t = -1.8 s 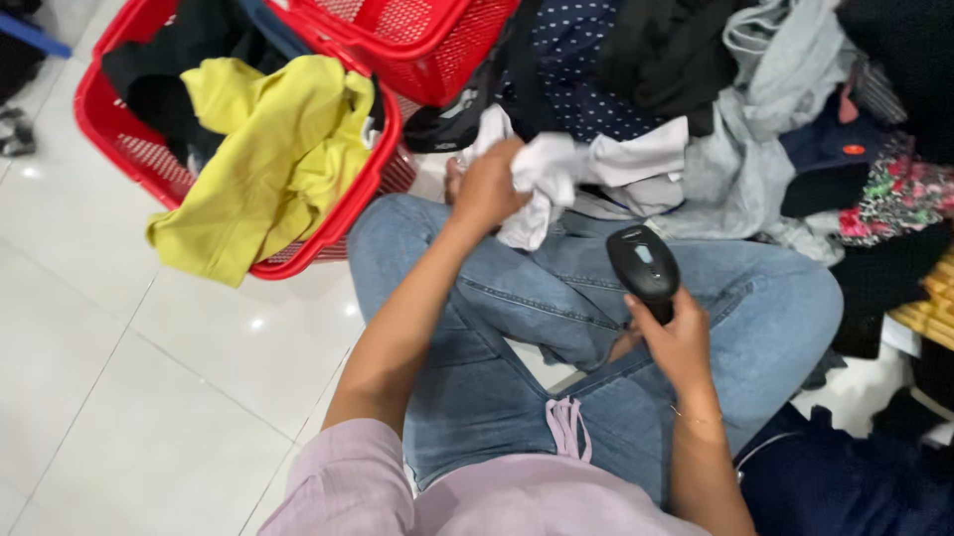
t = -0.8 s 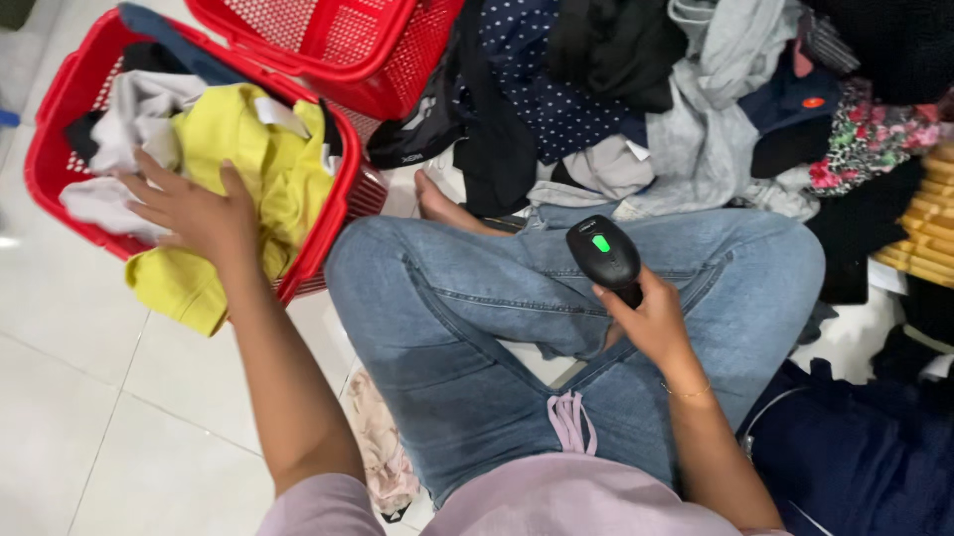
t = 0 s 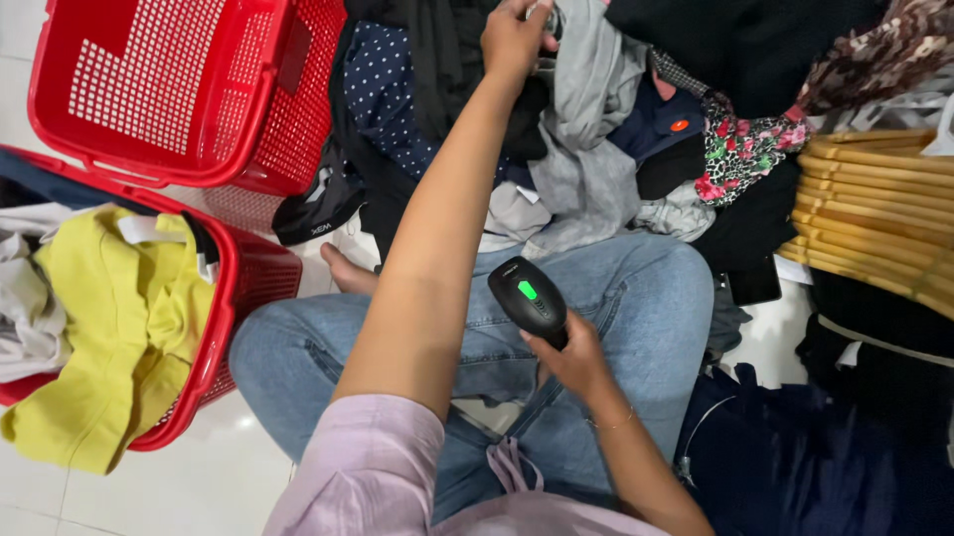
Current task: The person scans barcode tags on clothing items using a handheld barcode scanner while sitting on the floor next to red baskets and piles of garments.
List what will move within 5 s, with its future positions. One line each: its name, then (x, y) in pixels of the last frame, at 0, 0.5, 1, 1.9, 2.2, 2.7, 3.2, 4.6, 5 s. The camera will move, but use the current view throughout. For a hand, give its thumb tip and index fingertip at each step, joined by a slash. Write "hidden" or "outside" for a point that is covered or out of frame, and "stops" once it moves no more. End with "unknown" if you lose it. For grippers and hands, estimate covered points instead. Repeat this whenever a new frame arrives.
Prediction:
black handheld barcode scanner: (529, 298) (531, 293) (514, 295) (498, 304) (502, 300) (503, 280) (509, 279) (559, 289) (524, 292)
gray sweatshirt: (592, 67) (560, 83) (527, 125) (528, 121) (530, 124) (528, 133) (525, 140) (501, 98) (214, 182)
left hand: outside (461, 141)/(478, 135) (431, 230)/(428, 231) (455, 192)/(440, 188) (454, 200)/(449, 187) (476, 225)/(454, 208) (478, 229)/(455, 203) (460, 133)/(432, 82) (154, 220)/(182, 188)
right hand: (526, 344)/(532, 327) (528, 338)/(539, 328) (510, 341)/(524, 337) (502, 351)/(512, 345) (502, 347)/(513, 342) (498, 328)/(506, 326) (501, 321)/(510, 321) (545, 334)/(560, 325) (516, 335)/(526, 337)

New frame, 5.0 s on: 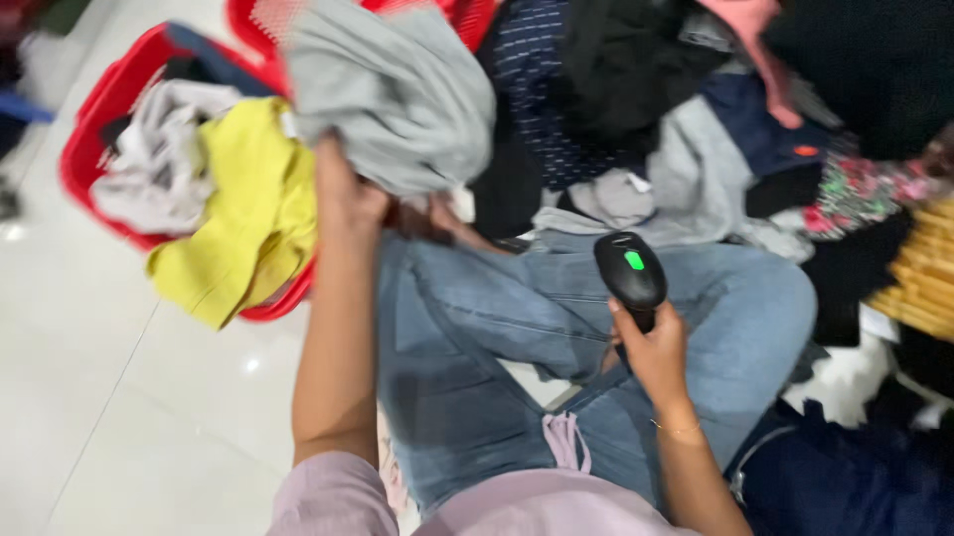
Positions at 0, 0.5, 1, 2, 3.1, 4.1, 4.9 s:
black handheld barcode scanner: (632, 272) (609, 272) (625, 276) (635, 282) (632, 274) (613, 274) (623, 300)
gray sweatshirt: (391, 97) (222, 143) (212, 145) stops
black garment with white lettering: (626, 74) (626, 74) (626, 74) (573, 200) (556, 198) (555, 197) (561, 221)
left hand: (337, 115)/(361, 95) (208, 168)/(131, 147) (323, 156)/(241, 175) (523, 277)/(533, 247) (565, 233)/(571, 215) (568, 241)/(580, 211) (537, 228)/(564, 211)
right hand: (614, 312)/(623, 316) (597, 312)/(604, 312) (610, 317)/(621, 311) (617, 319)/(625, 325) (614, 315)/(621, 313) (601, 312)/(605, 313) (611, 346)/(628, 333)

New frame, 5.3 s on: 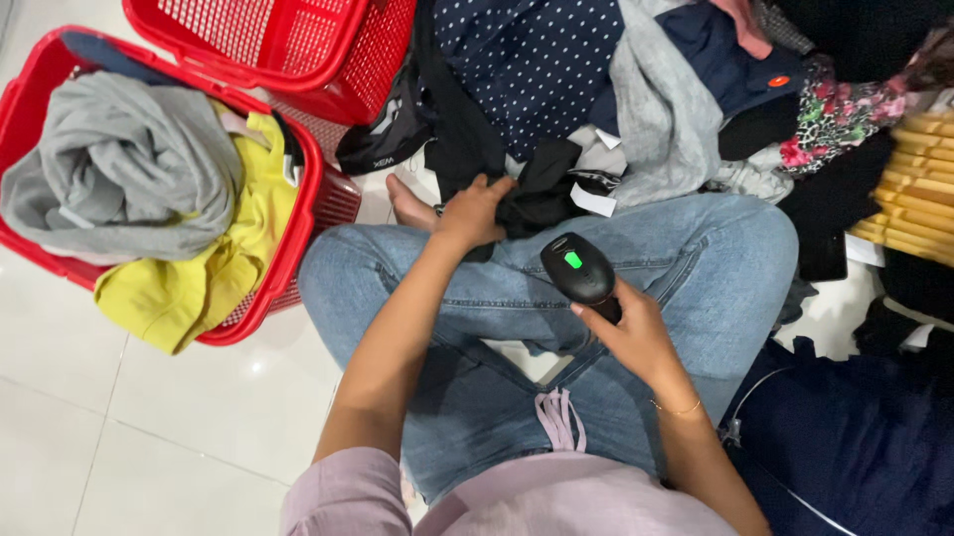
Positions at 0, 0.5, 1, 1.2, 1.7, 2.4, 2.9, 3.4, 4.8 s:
black handheld barcode scanner: (580, 271) (560, 273) (553, 277) (557, 270) (586, 270) (580, 272) (617, 268) (620, 258) (592, 277)
black garment with white lettering: (522, 197) (168, 178) (130, 156) (129, 181) stops
navy polka-dot garment: (529, 67) (529, 67) (529, 67) (529, 67) (537, 50) (545, 132) (539, 129) (464, 134) (528, 168)
left hand: (504, 241)/(517, 191) (197, 258)/(68, 227) (233, 242)/(157, 188) (246, 206)/(188, 177) (527, 45)/outside (541, 278)/(541, 264) (512, 218)/(500, 199) (419, 158)/(393, 142) (454, 73)/(458, 64)
right hand: (577, 319)/(588, 297) (563, 317)/(568, 302) (553, 320)/(560, 294) (558, 313)/(567, 299) (582, 315)/(588, 297) (578, 318)/(590, 308) (603, 315)/(607, 324) (607, 303)/(611, 310) (585, 324)/(593, 328)

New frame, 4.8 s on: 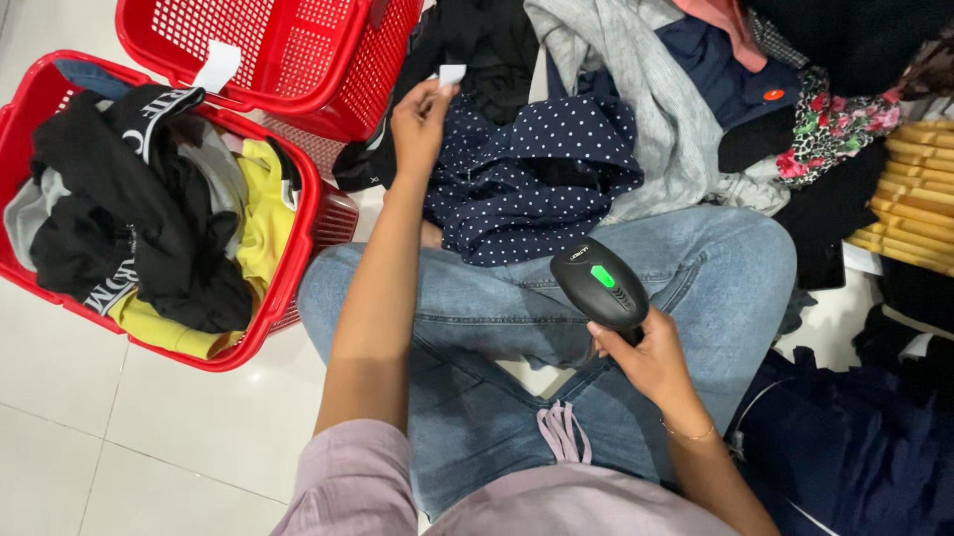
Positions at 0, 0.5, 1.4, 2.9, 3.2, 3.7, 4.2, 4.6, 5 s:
black handheld barcode scanner: (601, 286) (600, 262) (579, 234) (571, 270) (563, 272) (593, 267) (604, 277) (612, 264) (599, 263)
navy polka-dot garment: (534, 176) (549, 171) (548, 166) (55, 229) (139, 197) (151, 199) stops
light gray lace-trimmed garment: (659, 112) (659, 112) (659, 112) (659, 112) (659, 112) (659, 112) (660, 117) (617, 119) (549, 169)
left hand: (458, 81)/(462, 73) (526, 190)/(510, 142) (522, 189)/(504, 130) outside (182, 235)/(114, 185) (100, 202)/(47, 197) outside (553, 117)/(565, 68) (477, 276)/(490, 249)
right hand: (594, 334)/(602, 338) (588, 317)/(598, 301) (572, 282)/(586, 267) (572, 314)/(582, 308) (563, 316)/(577, 309) (591, 313)/(603, 297) (598, 326)/(604, 314) (606, 308)/(613, 294) (590, 310)/(604, 311)

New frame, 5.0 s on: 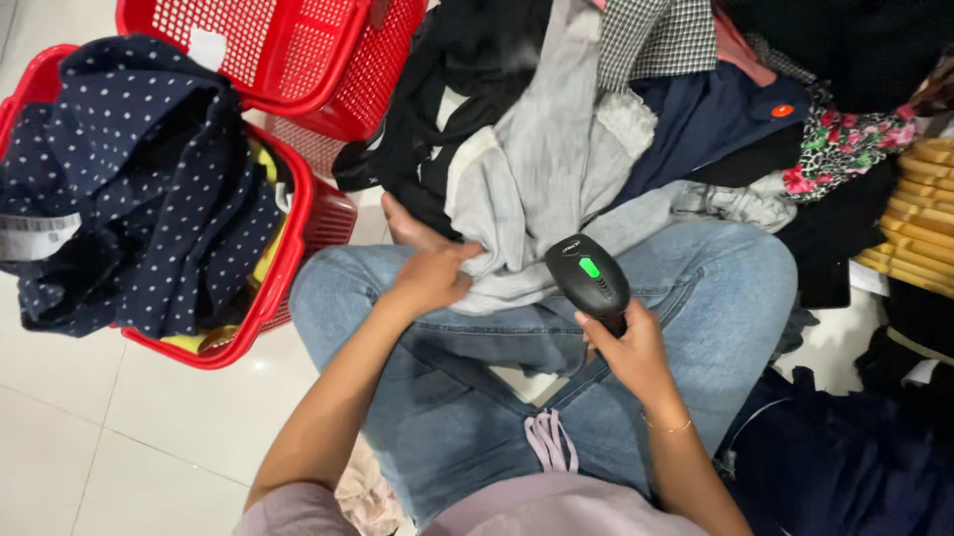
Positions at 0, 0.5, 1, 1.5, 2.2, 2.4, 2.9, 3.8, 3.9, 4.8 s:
black handheld barcode scanner: (589, 278) (586, 291) (578, 291) (578, 301) (536, 273) (518, 276) (524, 274) (573, 316) (583, 313) (588, 300)
light gray lace-trimmed garment: (544, 179) (537, 193) (547, 188) (547, 195) (550, 209) (547, 205) (544, 209) (542, 214) (548, 201) (379, 203)
left hand: (467, 287)/(482, 258) (491, 98)/(497, 123) (473, 92)/(481, 107) (493, 123)/(488, 109) (472, 241)/(471, 213) (470, 236)/(470, 211) (467, 234)/(468, 210) (548, 271)/(511, 166) (558, 262)/(548, 146) (321, 221)/(310, 184)
right hand: (578, 326)/(591, 328) (579, 339)/(589, 332) (574, 339)/(586, 335) (571, 349)/(585, 345) (535, 321)/(547, 320) (521, 323)/(532, 321) (525, 317)/(530, 314) (569, 371)/(585, 355) (582, 364)/(592, 346) (587, 347)/(583, 336)

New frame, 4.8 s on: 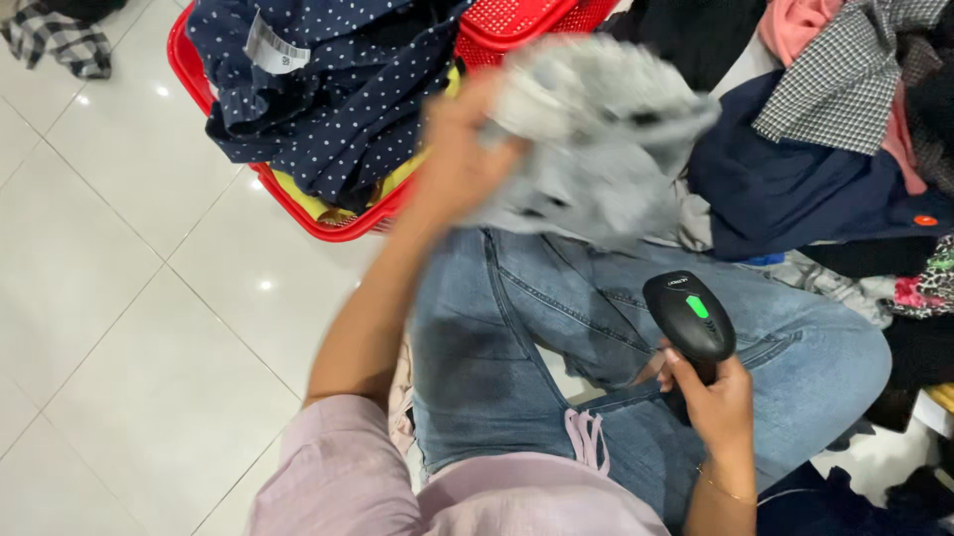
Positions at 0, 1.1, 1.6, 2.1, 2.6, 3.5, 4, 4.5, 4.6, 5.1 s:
black handheld barcode scanner: (690, 319) (661, 316) (687, 313) (687, 348) (709, 335) (708, 341) (727, 327) (717, 330) (715, 331) (690, 323)
light gray lace-trimmed garment: (589, 141) (316, 45) (295, 40) stops
salmon pink garment: (805, 30) (805, 30) (805, 30) (822, 5) (801, 70) (688, 134) (649, 205) (653, 194) stops
left hand: (529, 137)/(541, 100) (358, 39)/outside (462, 11)/outside outside (712, 156)/(765, 116) (701, 121)/(684, 42) (643, 301)/(639, 286) (569, 140)/(611, 105) (600, 150)/(626, 124) (566, 138)/(615, 83)
right hand: (672, 360)/(668, 350) (646, 360)/(658, 347) (666, 357)/(678, 355) (670, 395)/(676, 385) (686, 371)/(685, 364) (679, 383)/(684, 385) (696, 363)/(697, 369) (688, 370)/(684, 364) (686, 373)/(684, 366) (663, 368)/(664, 368)

